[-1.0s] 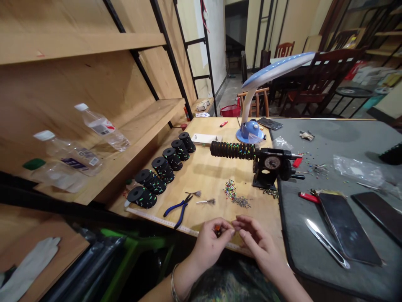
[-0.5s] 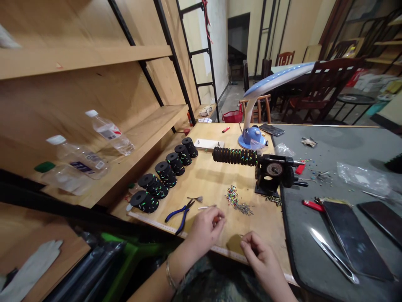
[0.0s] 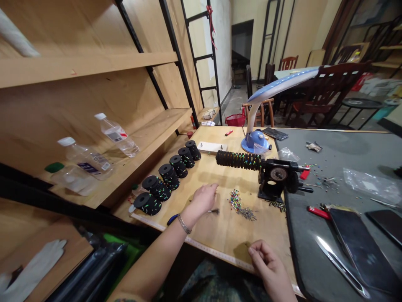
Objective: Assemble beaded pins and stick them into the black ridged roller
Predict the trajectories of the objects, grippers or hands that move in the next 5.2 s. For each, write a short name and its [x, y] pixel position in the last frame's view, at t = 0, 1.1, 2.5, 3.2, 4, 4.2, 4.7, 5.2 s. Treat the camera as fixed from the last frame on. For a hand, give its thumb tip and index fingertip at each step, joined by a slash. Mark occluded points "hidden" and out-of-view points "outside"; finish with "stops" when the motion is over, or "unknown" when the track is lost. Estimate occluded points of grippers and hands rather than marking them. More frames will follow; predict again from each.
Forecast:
gray wire bundle with white stem: [213, 211] [231, 256] [236, 265] [233, 266] [226, 263] stops
left hand: [212, 193]/[219, 187] [236, 247]/[229, 245] [242, 259]/[236, 261] [239, 255]/[231, 261] [235, 255]/[229, 261] stops
right hand: [250, 246]/[250, 256] [244, 248]/[244, 258] [241, 254]/[241, 265] [240, 260]/[241, 271] [239, 266]/[241, 278] stops

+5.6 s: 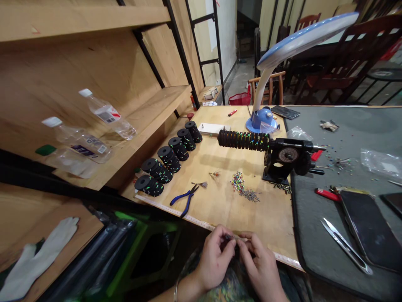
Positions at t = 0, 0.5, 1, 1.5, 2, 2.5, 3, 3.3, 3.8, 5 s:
gray wire bundle with white stem: [228, 240] [229, 240] [228, 242] [230, 247] [231, 252] [226, 238] [222, 222] [210, 213] [223, 216] [216, 205]
left hand: [236, 238]/[234, 241] [238, 240]/[237, 245] [243, 249]/[236, 244] [237, 235]/[234, 240] [239, 247]/[237, 247] [238, 238]/[240, 239] [227, 221]/[232, 225] [215, 209]/[220, 215] [242, 218]/[240, 224] [224, 207]/[225, 201]
right hand: [239, 241]/[237, 241] [240, 237]/[238, 245] [246, 234]/[245, 243] [246, 237]/[246, 247] [245, 237]/[245, 247] [242, 241]/[241, 246] [243, 240]/[245, 251] [248, 229]/[253, 240] [244, 226]/[247, 236] [242, 218]/[243, 226]

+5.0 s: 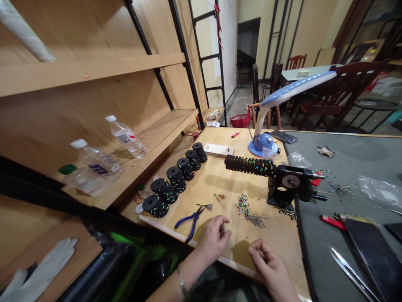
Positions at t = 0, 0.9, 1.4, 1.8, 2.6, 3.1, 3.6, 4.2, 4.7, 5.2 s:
gray wire bundle with white stem: [222, 230] [235, 242] [244, 248] [247, 253] [243, 252] [242, 253] [243, 255] [242, 252] [240, 251] [239, 251]
thin metal pin: [249, 245] [256, 250] [256, 252] [255, 253] [252, 257] [252, 254] hidden hidden hidden hidden
left hand: [230, 232]/[231, 226] [243, 248]/[242, 246] [253, 251]/[249, 259] [252, 255]/[246, 267] [250, 253]/[245, 259] [251, 254]/[244, 262] [251, 254]/[245, 262] [250, 252]/[244, 261] [248, 251]/[243, 258] [247, 250]/[241, 258]
right hand: [250, 246]/[251, 256] [259, 249]/[256, 257] [262, 250]/[258, 258] [256, 251]/[252, 257] [252, 253]/[252, 264] [256, 251]/[253, 258] [253, 254]/[250, 261] [254, 256]/[252, 265] [252, 257]/[250, 262] [250, 260]/[248, 270]

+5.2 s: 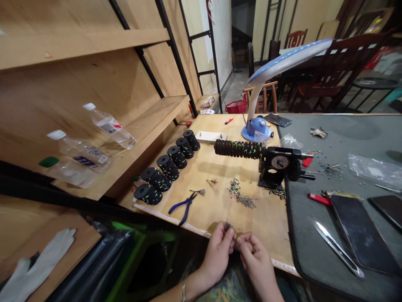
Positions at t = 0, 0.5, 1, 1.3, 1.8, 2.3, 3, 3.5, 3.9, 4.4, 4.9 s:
right hand: [238, 236]/[238, 245] [235, 242]/[236, 252] stops

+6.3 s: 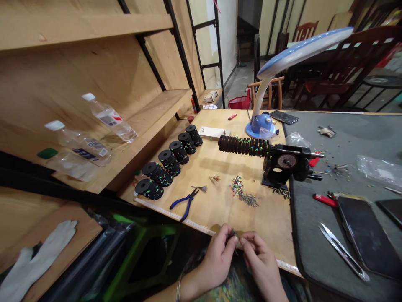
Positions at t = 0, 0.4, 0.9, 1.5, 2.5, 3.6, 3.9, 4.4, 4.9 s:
gray wire bundle with white stem: [231, 235] [231, 236] [231, 238] [225, 230] [222, 225] [220, 218] hidden hidden hidden
thin metal pin: hidden [244, 236] [243, 239] hidden [243, 229] [243, 224] [256, 222] [263, 223] hidden
left hand: [237, 236]/[235, 242] [240, 239]/[236, 241] [239, 242]/[238, 244] [233, 229]/[237, 231] [237, 224]/[238, 225] [232, 213]/[232, 220] [230, 212]/[230, 206] [256, 204]/[259, 205] [286, 193]/[282, 189]
right hand: [241, 237]/[240, 243] [245, 234]/[245, 239] [244, 236]/[244, 244] [236, 243]/[236, 251] [244, 230]/[246, 239] [244, 224]/[246, 232] [259, 222]/[257, 228] [268, 224]/[262, 228] [252, 225]/[247, 229]

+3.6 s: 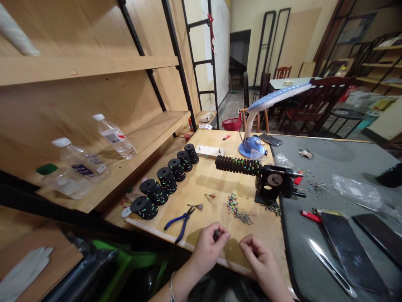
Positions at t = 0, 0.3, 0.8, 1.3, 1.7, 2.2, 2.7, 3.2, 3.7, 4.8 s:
thin metal pin: [238, 242] [250, 239] [257, 240] hidden hidden hidden [243, 244] hidden hidden [238, 246]
left hand: [228, 231]/[227, 238] [225, 230]/[225, 224] [250, 220]/[253, 221] [276, 210]/[273, 206] [278, 211]/[273, 206] [275, 222]/[279, 220] [239, 231]/[237, 232] [234, 232]/[234, 234] [235, 234]/[235, 235] [238, 238]/[237, 239]
right hand: [240, 242]/[242, 251] [253, 239]/[252, 246] [261, 240]/[256, 246] [247, 243]/[242, 249] [246, 246]/[239, 245] [253, 244]/[248, 245] [244, 245]/[242, 252] [238, 248]/[239, 258] stops

